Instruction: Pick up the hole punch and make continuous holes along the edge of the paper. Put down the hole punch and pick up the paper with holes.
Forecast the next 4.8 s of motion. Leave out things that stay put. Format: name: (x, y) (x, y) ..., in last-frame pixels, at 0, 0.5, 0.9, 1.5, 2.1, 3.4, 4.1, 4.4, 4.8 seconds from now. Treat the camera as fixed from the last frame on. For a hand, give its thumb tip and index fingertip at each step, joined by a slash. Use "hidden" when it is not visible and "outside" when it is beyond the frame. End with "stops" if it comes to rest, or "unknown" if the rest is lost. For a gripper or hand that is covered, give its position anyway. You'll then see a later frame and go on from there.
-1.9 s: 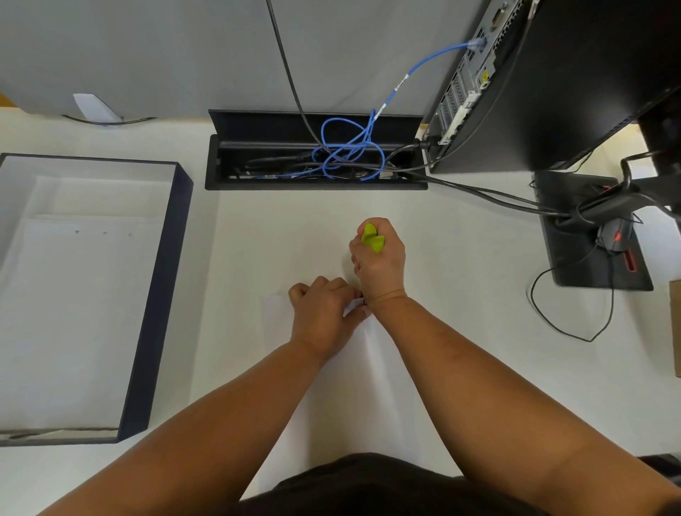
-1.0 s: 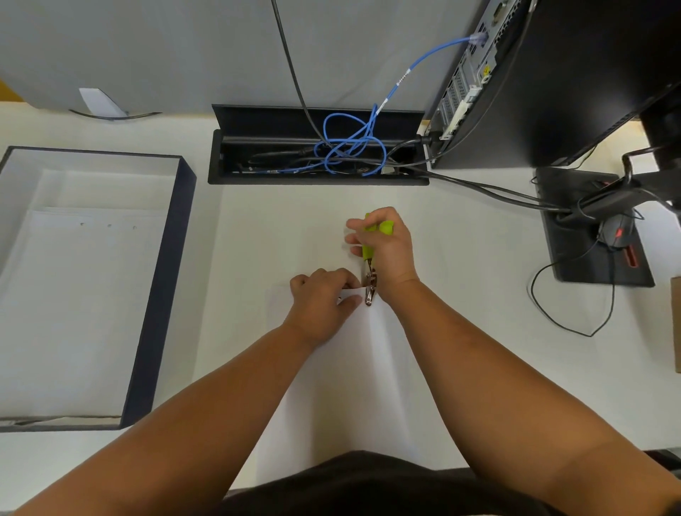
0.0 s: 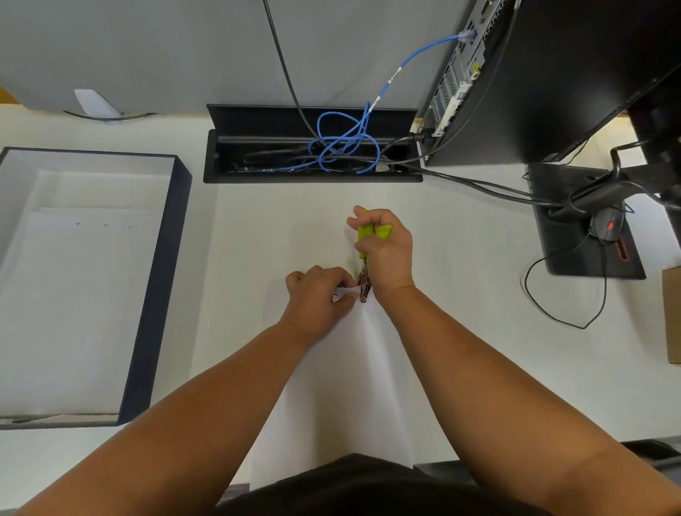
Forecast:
green-handled hole punch: (368, 257) (374, 237) (400, 218) (399, 251) (415, 273) stops
white sheet of paper: (334, 381) (338, 380) (332, 378) (329, 376) (331, 371) (312, 358) (306, 240) (316, 251) (322, 253)
left hand: (353, 288)/(353, 290) (353, 285)/(354, 289) (344, 286)/(346, 292) (335, 282)/(336, 286) (318, 279)/(320, 281) (251, 283)/(256, 289) (225, 222)/(219, 209) (236, 242)/(231, 235) (244, 246)/(238, 239)
right hand: (359, 249)/(356, 225) (360, 240)/(356, 214) (392, 217)/(394, 201) (393, 240)/(388, 232) (371, 277)/(359, 274) (354, 304)/(350, 296) (373, 225)/(367, 202) (380, 239)/(378, 214) (382, 241)/(381, 218)

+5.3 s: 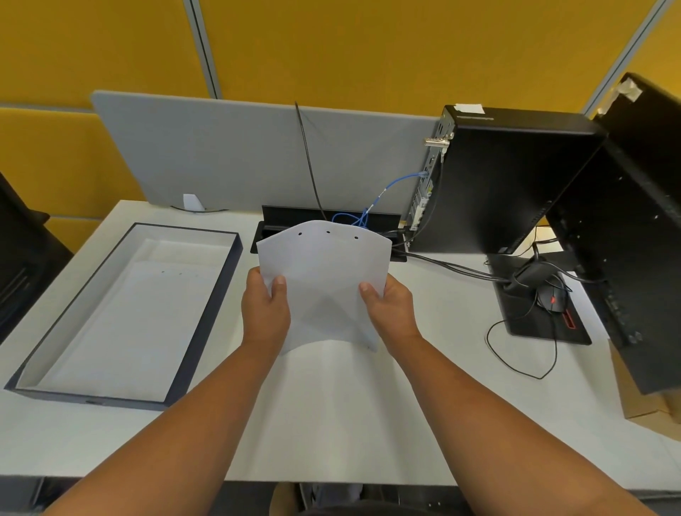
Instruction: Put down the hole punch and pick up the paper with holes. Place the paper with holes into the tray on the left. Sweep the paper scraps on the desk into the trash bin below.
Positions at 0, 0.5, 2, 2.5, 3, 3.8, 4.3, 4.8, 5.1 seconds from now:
white sheet of paper: (325, 285) (321, 306) (157, 328) (166, 332) (165, 333) (135, 329) stops
left hand: (279, 273)/(275, 269) (272, 273)/(271, 268) (99, 333)/(112, 304) (101, 341)/(118, 309) (110, 334)/(116, 305) (206, 302)/(208, 279) (274, 322)/(269, 302) (280, 324)/(260, 301) (285, 295)/(266, 274)
right hand: (364, 281)/(365, 270) (358, 283)/(354, 275) (199, 310)/(192, 306) (206, 324)/(198, 320) (203, 320)/(197, 310) (276, 310)/(273, 291) (368, 344)/(361, 333) (358, 318)/(369, 305) (356, 315)/(368, 299)

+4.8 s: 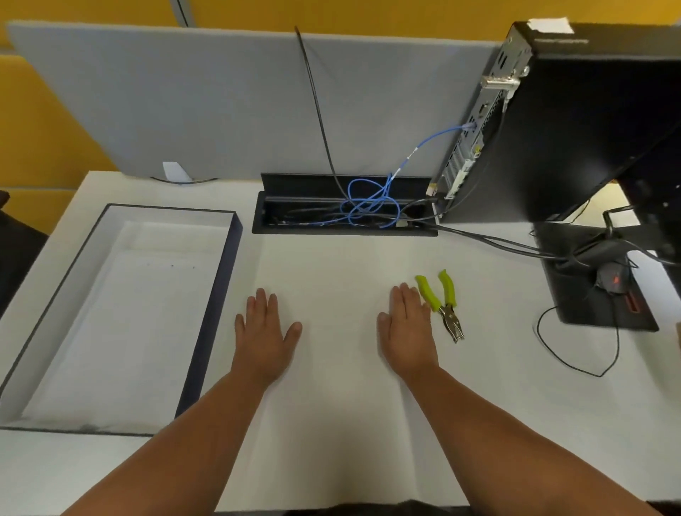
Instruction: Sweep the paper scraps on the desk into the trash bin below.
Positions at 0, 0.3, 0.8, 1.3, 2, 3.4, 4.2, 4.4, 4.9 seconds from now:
left hand: (295, 322)/(269, 294) (298, 286)/(274, 260) (332, 258)/(312, 232) (344, 313)/(353, 288) (286, 290)/(278, 264) (368, 366)/(355, 328) (295, 348)/(278, 319) (294, 347)/(278, 318) (300, 349)/(281, 320)
right hand: (387, 312)/(397, 293) (384, 309)/(395, 286) (384, 309)/(393, 286) (392, 308)/(397, 286) (354, 262)/(363, 239) (428, 344)/(426, 316) (367, 364)/(358, 337) (388, 338)/(387, 307) (358, 407)/(343, 380)

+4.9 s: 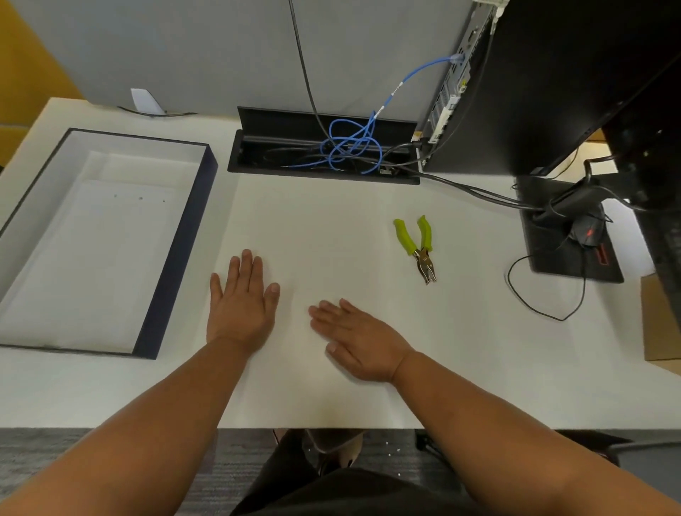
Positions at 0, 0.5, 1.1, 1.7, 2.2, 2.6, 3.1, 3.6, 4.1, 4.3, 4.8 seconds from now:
small white paper scraps: hidden hidden hidden hidden hidden hidden hidden (341, 437) (334, 444) (335, 444) (326, 447)
left hand: (271, 285)/(254, 257) (324, 338)/(308, 299) (291, 359)/(281, 319) (271, 410)/(275, 377) (298, 453)/(308, 431) (310, 431)/(325, 440) (319, 420)/(347, 423) (322, 418)/(344, 412) (319, 422)/(341, 412) (319, 420)/(340, 414) (308, 426)/(332, 429)
right hand: (327, 340)/(314, 318) (400, 309)/(403, 280) (338, 343)/(341, 302) (333, 413)/(318, 385) (355, 389)/(343, 358) (331, 385)/(316, 353) (360, 402)/(348, 374) (357, 426)/(347, 401) (349, 457)/(332, 435) (352, 455)/(336, 436) (367, 428)/(363, 396)

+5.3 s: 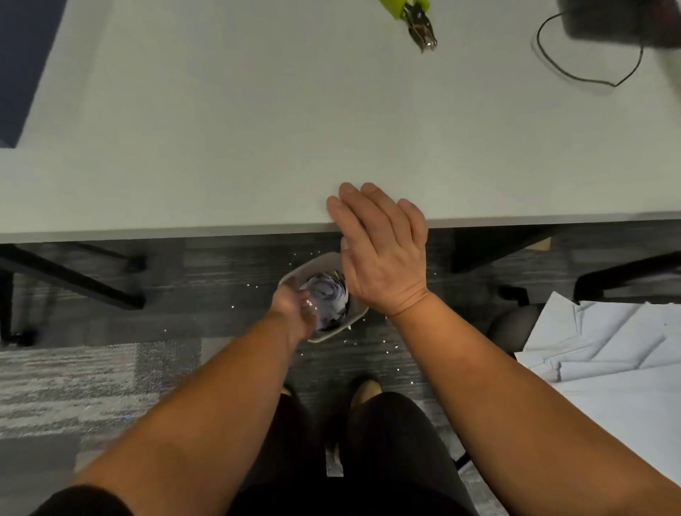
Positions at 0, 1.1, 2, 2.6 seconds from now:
left hand: (307, 281)/(328, 277) (262, 249)/(257, 267) (220, 211)/(206, 167) (207, 178)/(197, 132)
right hand: (354, 227)/(337, 189) (355, 255)/(333, 194) (382, 224)/(375, 165) (364, 191)/(378, 147)

